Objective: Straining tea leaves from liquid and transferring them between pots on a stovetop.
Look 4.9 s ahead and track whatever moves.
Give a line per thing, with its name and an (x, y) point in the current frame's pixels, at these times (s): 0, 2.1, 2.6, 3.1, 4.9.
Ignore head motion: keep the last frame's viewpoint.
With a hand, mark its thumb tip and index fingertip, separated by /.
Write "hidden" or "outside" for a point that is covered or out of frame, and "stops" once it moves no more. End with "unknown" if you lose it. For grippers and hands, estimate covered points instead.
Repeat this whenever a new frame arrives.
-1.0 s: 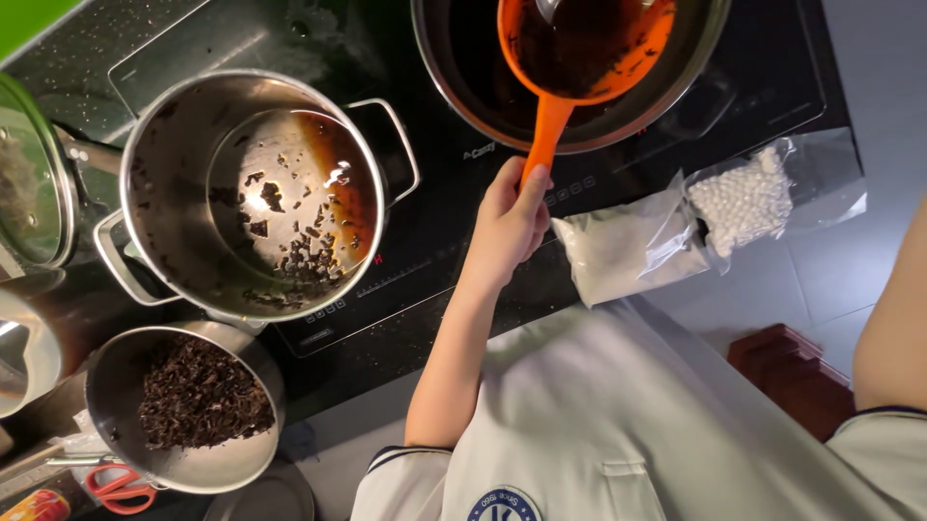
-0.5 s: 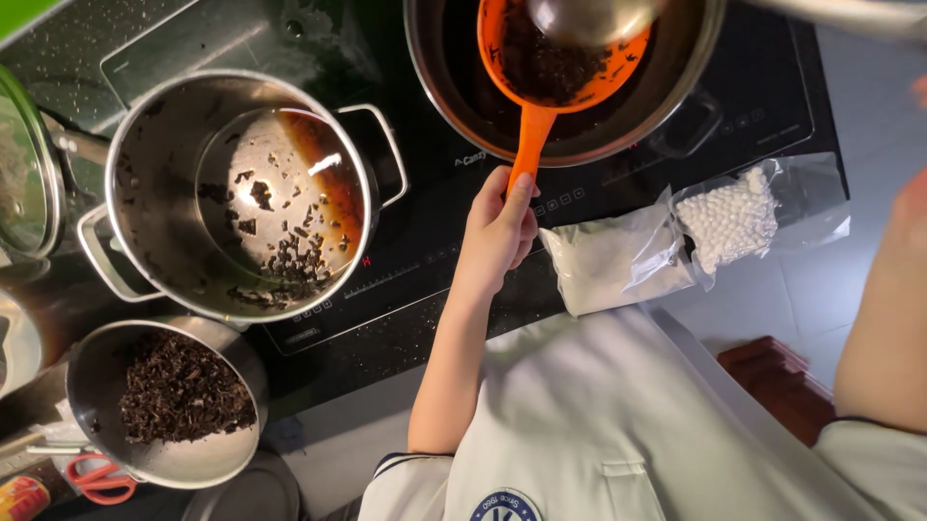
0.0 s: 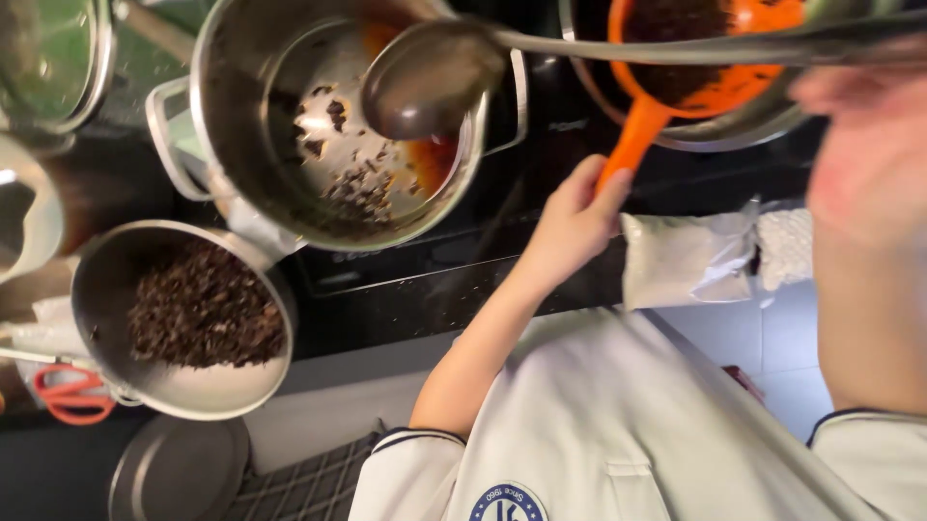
orange plastic strainer: (692, 69) (700, 84) (698, 64) (685, 77) (673, 107)
steel ladle: (579, 48) hidden (880, 89) (799, 30) hidden
left hand: (626, 172)/(626, 185) (612, 181)/(611, 196) (619, 175)/(617, 195) (606, 178)/(606, 195) (641, 195)/(638, 197)

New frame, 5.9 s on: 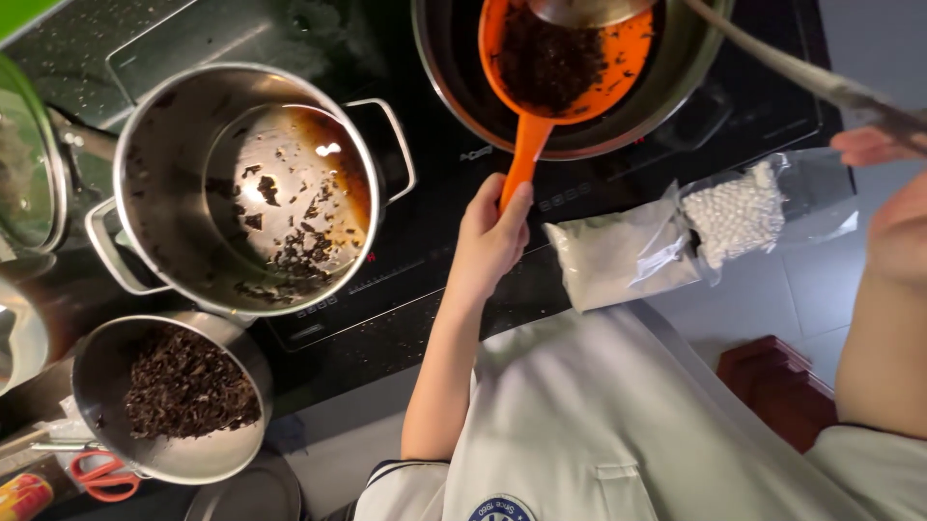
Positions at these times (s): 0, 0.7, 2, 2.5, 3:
orange plastic strainer: (559, 68) (575, 100) (562, 60) (562, 61) (533, 87)
steel ladle: (724, 29) (707, 51) hidden hidden outside
left hand: (525, 186)/(527, 201) (544, 193)/(545, 201) (538, 176)/(540, 194) (542, 181)/(545, 200) (514, 220)/(524, 237)
right hand: outside/(876, 144) outside/(893, 84) unknown

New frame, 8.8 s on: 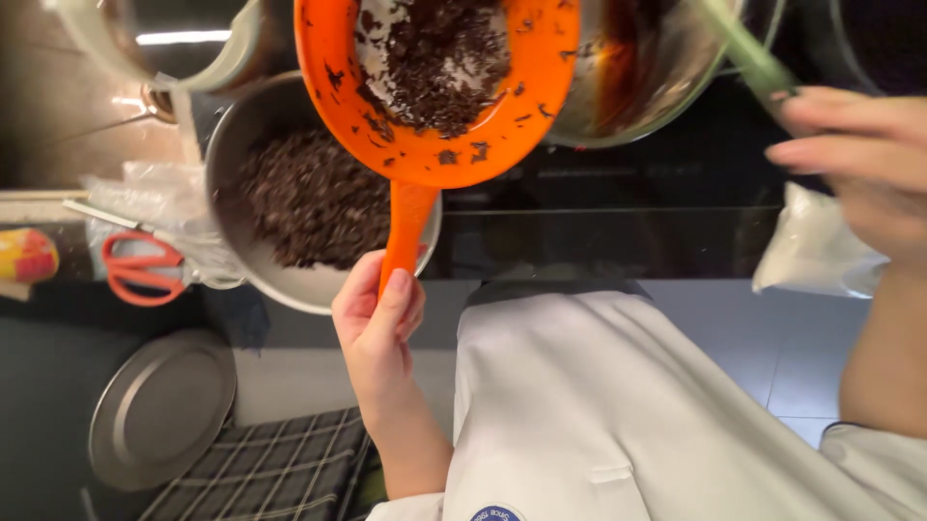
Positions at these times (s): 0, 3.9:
orange plastic strainer: (432, 98) outside
steel ladle: (739, 46) (758, 90)
left hand: (399, 272)/(412, 248) (837, 204)/(835, 204)
right hand: (831, 158)/(806, 144) outside

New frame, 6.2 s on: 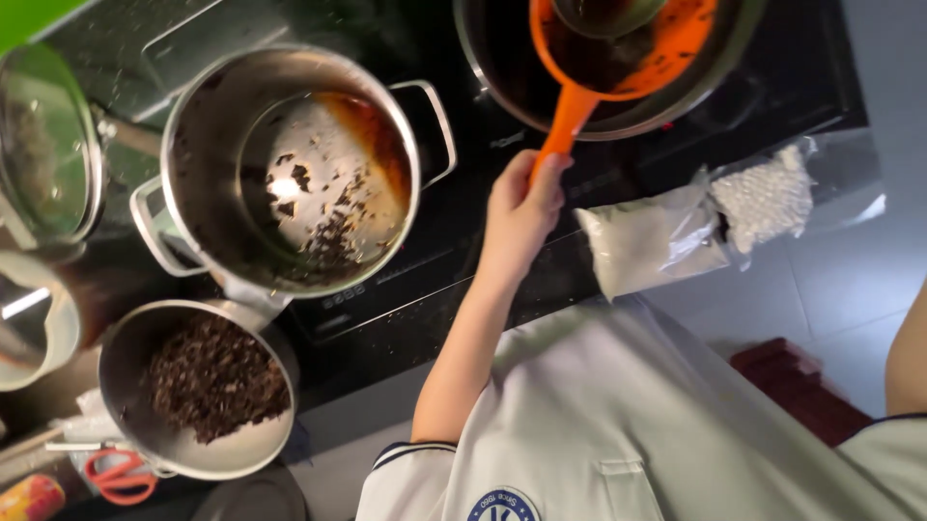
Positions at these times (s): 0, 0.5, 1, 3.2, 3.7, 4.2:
orange plastic strainer: (616, 58) (611, 47) (622, 51) (636, 70) (628, 53) (624, 54)
steel ladle: hidden hidden (403, 54) hidden hidden (600, 8)

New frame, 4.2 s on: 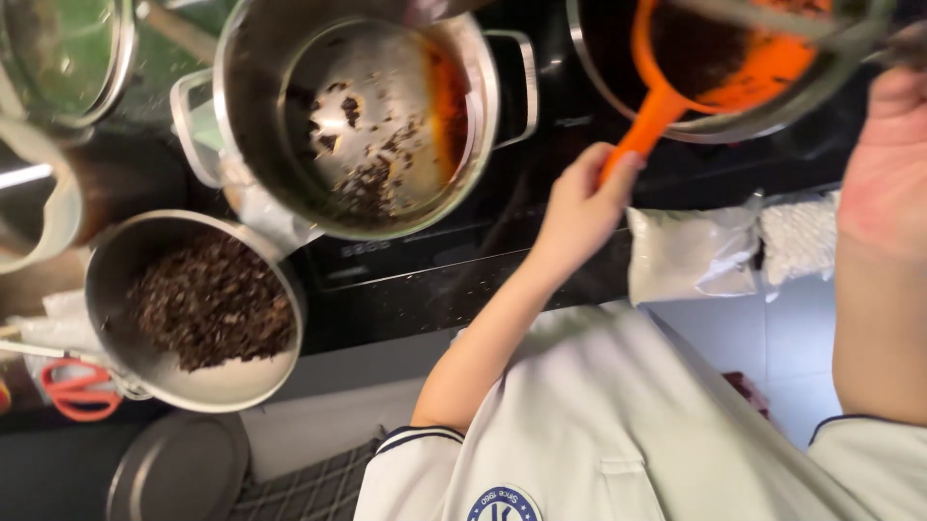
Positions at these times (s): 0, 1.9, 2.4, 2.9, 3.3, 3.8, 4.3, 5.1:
orange plastic strainer: (716, 65) (716, 61) (709, 50) (698, 74) (736, 46) (673, 119) (671, 90) (731, 50)
steel ladle: (710, 9) hidden hidden (573, 36) (439, 124) (460, 112) (656, 101) (896, 87)
left hand: (632, 157)/(636, 167) (624, 153)/(632, 164) (623, 146)/(634, 160) (629, 157)/(631, 166) (640, 177)/(644, 186) (649, 164)/(646, 164) (642, 159)/(641, 167) (646, 157)/(649, 170)

